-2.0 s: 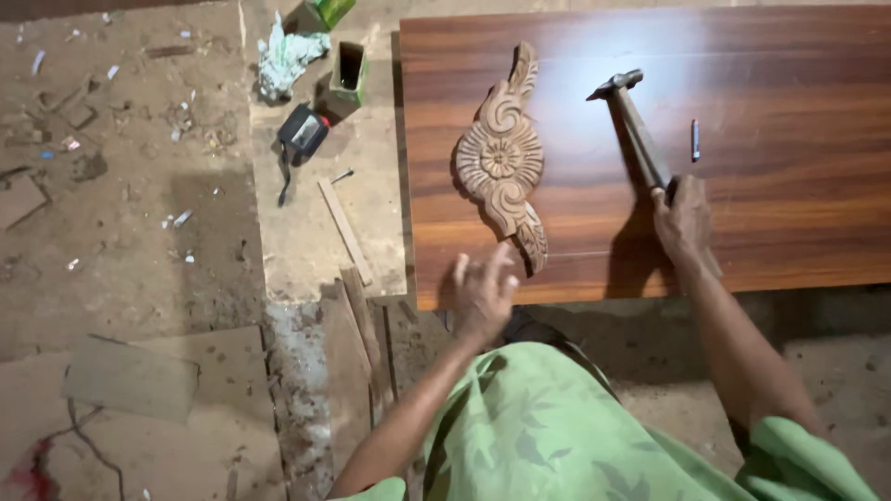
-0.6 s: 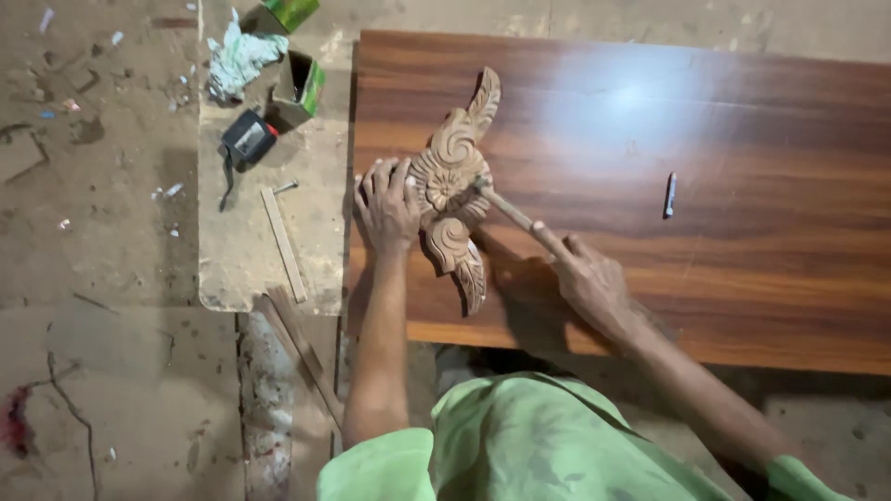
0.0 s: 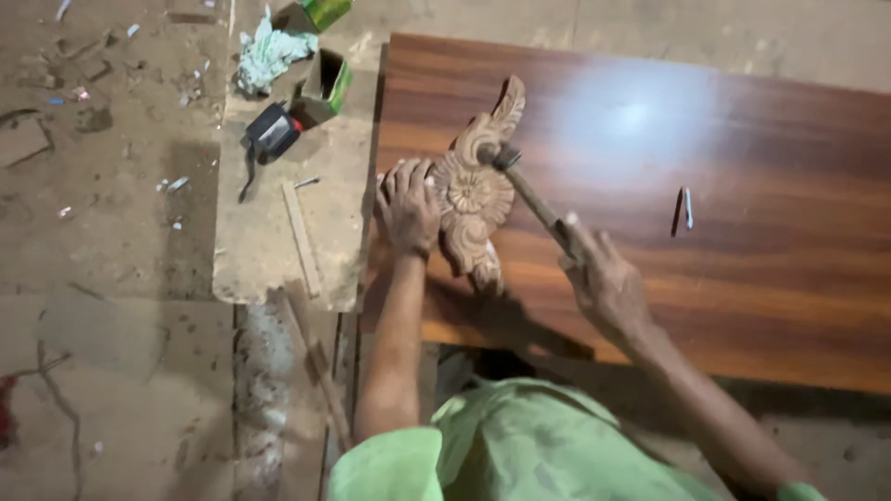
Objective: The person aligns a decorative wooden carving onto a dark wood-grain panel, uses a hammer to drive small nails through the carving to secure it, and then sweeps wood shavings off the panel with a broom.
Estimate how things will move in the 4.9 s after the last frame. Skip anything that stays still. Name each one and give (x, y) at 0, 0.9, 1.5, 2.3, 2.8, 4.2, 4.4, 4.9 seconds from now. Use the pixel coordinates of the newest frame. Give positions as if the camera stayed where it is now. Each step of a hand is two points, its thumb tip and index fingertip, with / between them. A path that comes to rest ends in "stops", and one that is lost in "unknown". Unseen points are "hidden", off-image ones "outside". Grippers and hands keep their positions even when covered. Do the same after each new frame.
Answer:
wooden-handled hammer: (551, 223) (493, 229) (499, 230) (646, 274) (640, 281) stops
short pencil: (688, 209) (688, 209) (688, 209) (688, 209) (601, 212) hidden hidden (791, 227)
left hand: (431, 178)/(425, 157) (438, 207)/(419, 187) (437, 209)/(420, 189) (531, 221)/(542, 209) (586, 229)/(583, 195) (531, 248)/(534, 231) (440, 213)/(433, 185) (338, 192)/(332, 178)
right hand: (567, 262)/(571, 220) (523, 257)/(510, 226) (523, 260)/(514, 226) (637, 254)/(659, 234) (601, 229)/(614, 210) (532, 259)/(542, 246) (679, 244)/(685, 230) (706, 244)/(713, 240)

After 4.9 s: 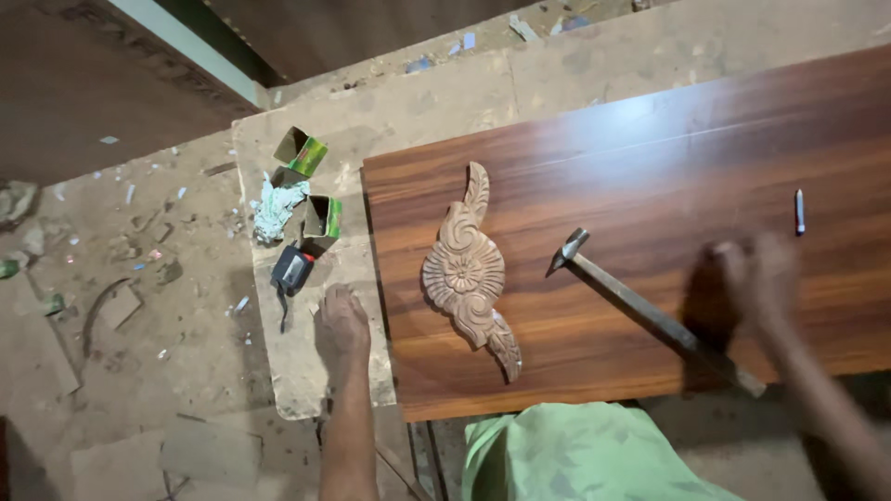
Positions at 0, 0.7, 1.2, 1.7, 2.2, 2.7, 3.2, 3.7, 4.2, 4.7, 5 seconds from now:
wooden-handled hammer: (651, 315) (639, 307) (624, 296) (601, 289) (586, 234) (559, 205) (562, 184) (560, 184) (567, 209) stops
small metal nail punch: (332, 300) (335, 299) (373, 284) (463, 183) (475, 183) (474, 185) (475, 184) (478, 187) (474, 180) (475, 185) (475, 189)
left hand: (355, 301)/(347, 289) (335, 306)/(334, 291) (379, 288)/(373, 275) (463, 189)/(459, 179) (479, 188)/(475, 176) (477, 190)/(474, 180) (478, 190)/(475, 179) (477, 190)/(476, 182) (475, 188)/(472, 180) (477, 193)/(475, 182) (479, 192)/(476, 189)
right hand: (720, 249)/(727, 241) (635, 318)/(658, 296) (635, 313)/(640, 307) (610, 321)/(621, 314) (595, 269)/(601, 259) (584, 241)/(578, 200) (590, 214)/(583, 183) (586, 225)/(583, 181) (586, 244)/(583, 202) (583, 238)/(574, 199) (582, 233)/(565, 197)

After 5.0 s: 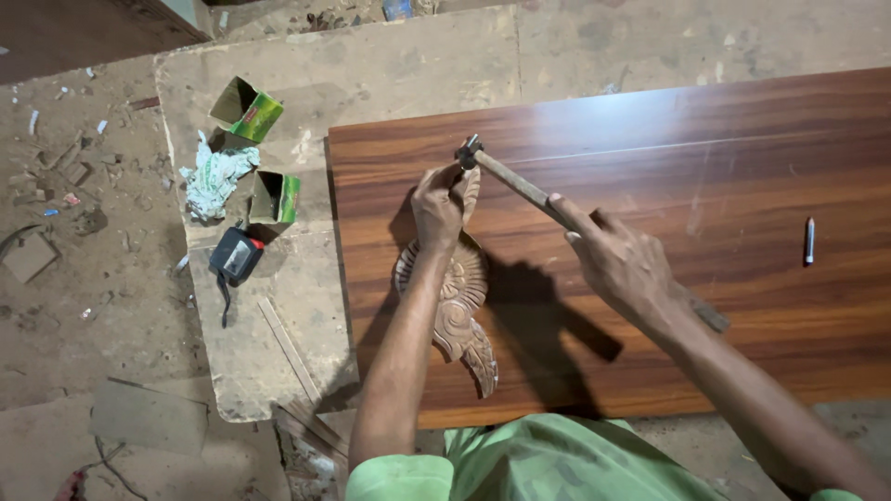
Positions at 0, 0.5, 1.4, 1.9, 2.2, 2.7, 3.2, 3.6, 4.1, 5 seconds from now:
wooden-handled hammer: (565, 218) (566, 214) (567, 219) (567, 212) (574, 226) (644, 279) (631, 289) (631, 289) (604, 290) (585, 454)
short pencil: (809, 241) (809, 241) (809, 241) (809, 241) (809, 241) (809, 241) outside (803, 254) stops
small metal nail punch: (461, 171) (463, 167) (464, 167) (465, 167) (464, 165) (404, 109) (379, 208) (362, 277) (388, 255) (467, 355)
left hand: (464, 175)/(462, 170) (467, 174)/(462, 166) (452, 167)/(460, 160) (461, 177)/(465, 165) (467, 176)/(460, 164) (418, 111)/(420, 107) (377, 262)/(390, 246) (364, 279)/(365, 264) (392, 261)/(389, 252) (467, 358)/(466, 350)
right hand: (579, 240)/(566, 198) (578, 241)/(569, 194) (574, 242)/(560, 199) (576, 238)/(568, 192) (578, 246)/(569, 204) (634, 287)/(642, 254) (841, 300)/(875, 291) (761, 256)/(784, 243) (615, 308)/(624, 303) (579, 458)/(583, 435)

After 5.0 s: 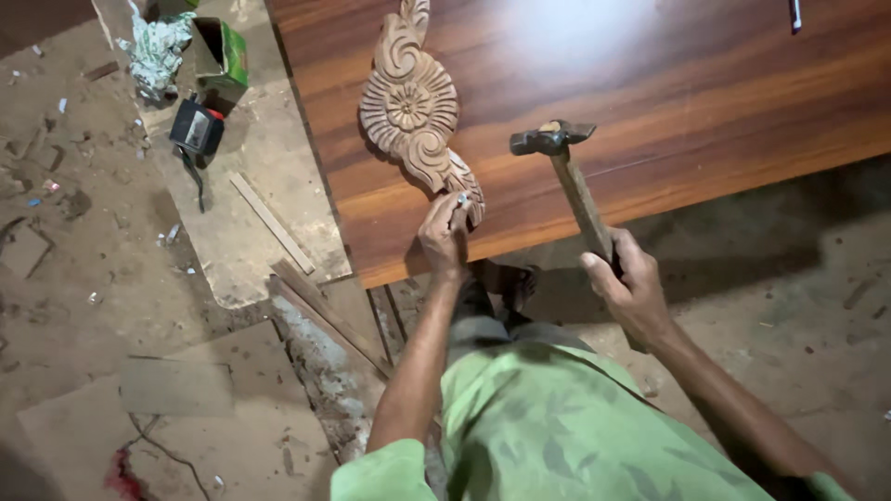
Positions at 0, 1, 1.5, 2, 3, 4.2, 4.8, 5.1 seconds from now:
wooden-handled hammer: (592, 230) (568, 250) (573, 242) (642, 264) (595, 259) (571, 246) (541, 172) (553, 147)
small metal nail punch: (462, 200) (459, 196) (458, 193) (462, 195) (463, 192) (392, 165) (412, 88) (433, 96)
left hand: (463, 203)/(461, 196) (463, 200)/(461, 196) (462, 196)/(458, 186) (467, 196)/(462, 186) (462, 198)/(461, 189) (394, 171)/(394, 160) (419, 93)/(418, 81) (435, 100)/(430, 90)
right hand: (588, 256)/(591, 239) (591, 268)/(586, 238) (594, 266)/(589, 226) (631, 255)/(622, 256) (605, 264)/(612, 241) (583, 281)/(585, 239) (551, 213)/(560, 171) (556, 192)/(574, 149)

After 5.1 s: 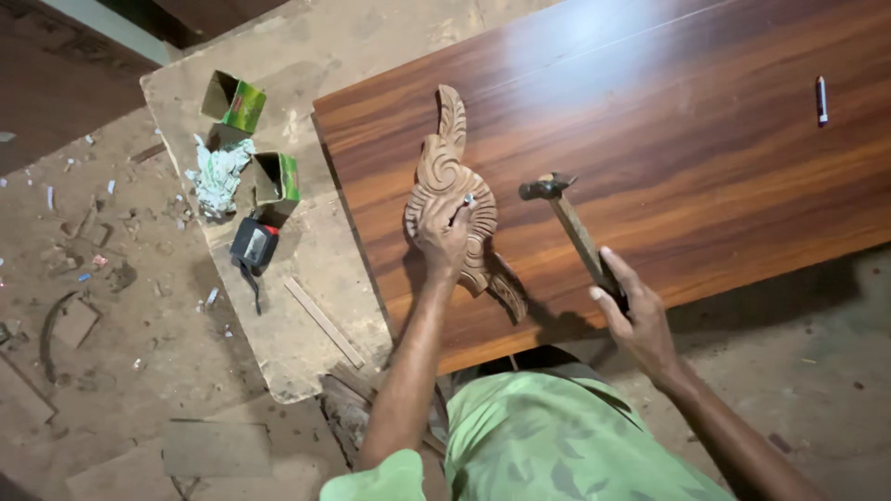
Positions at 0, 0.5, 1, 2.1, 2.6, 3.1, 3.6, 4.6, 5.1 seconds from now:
wooden-handled hammer: (593, 260) (588, 243) (574, 232) (658, 220) (673, 200) (572, 236) (582, 234) (567, 238) (555, 250)
small metal nail punch: (468, 200) (468, 198) (469, 198) (468, 197) (469, 195) (472, 197) (474, 199) (420, 215) (424, 211)
left hand: (470, 205)/(465, 195) (470, 207)/(464, 195) (469, 206)/(463, 191) (473, 202)/(465, 194) (471, 203)/(464, 190) (464, 205)/(464, 182) (466, 202)/(470, 187) (415, 214)/(415, 203) (423, 215)/(422, 207)
right hand: (596, 292)/(609, 249) (603, 272)/(603, 226) (587, 251)/(569, 212) (648, 262)/(665, 227) (638, 235)/(631, 232) (580, 255)/(559, 211) (601, 268)/(591, 219) (582, 275)/(582, 228) (569, 283)/(567, 238)

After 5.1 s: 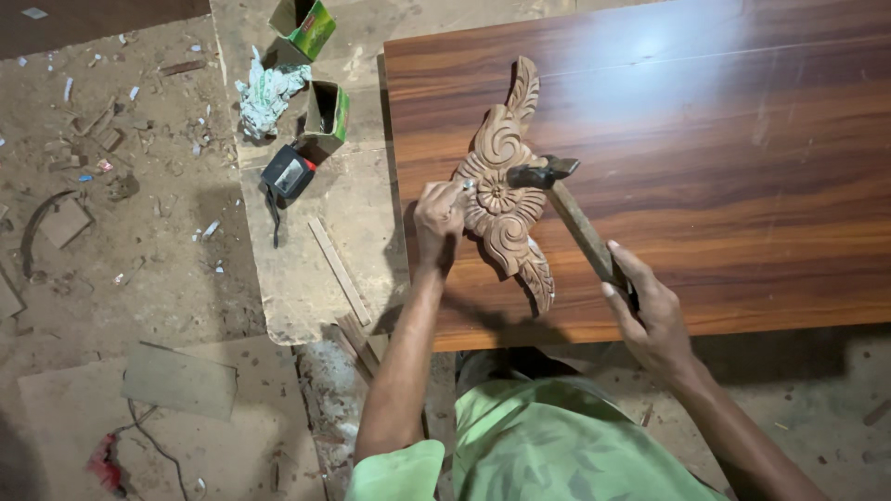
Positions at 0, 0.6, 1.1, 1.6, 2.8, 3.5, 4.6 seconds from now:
wooden-handled hammer: (599, 253) (566, 241) (631, 257) (575, 226) (558, 240) (594, 252) (529, 202)
small metal nail punch: (468, 185) (468, 188) (469, 189) (469, 185) (466, 186) (506, 179) (397, 197)
left hand: (467, 189)/(467, 181) (464, 193)/(464, 181) (471, 194)/(466, 182) (460, 199)/(465, 180) (449, 193)/(458, 171) (491, 183)/(497, 178) (400, 189)/(403, 188)
right hand: (605, 288)/(615, 244) (581, 271)/(578, 228) (590, 264)/(579, 225) (590, 264)/(591, 219) (578, 267)/(559, 221) (598, 288)/(612, 248) (536, 236)/(545, 218)

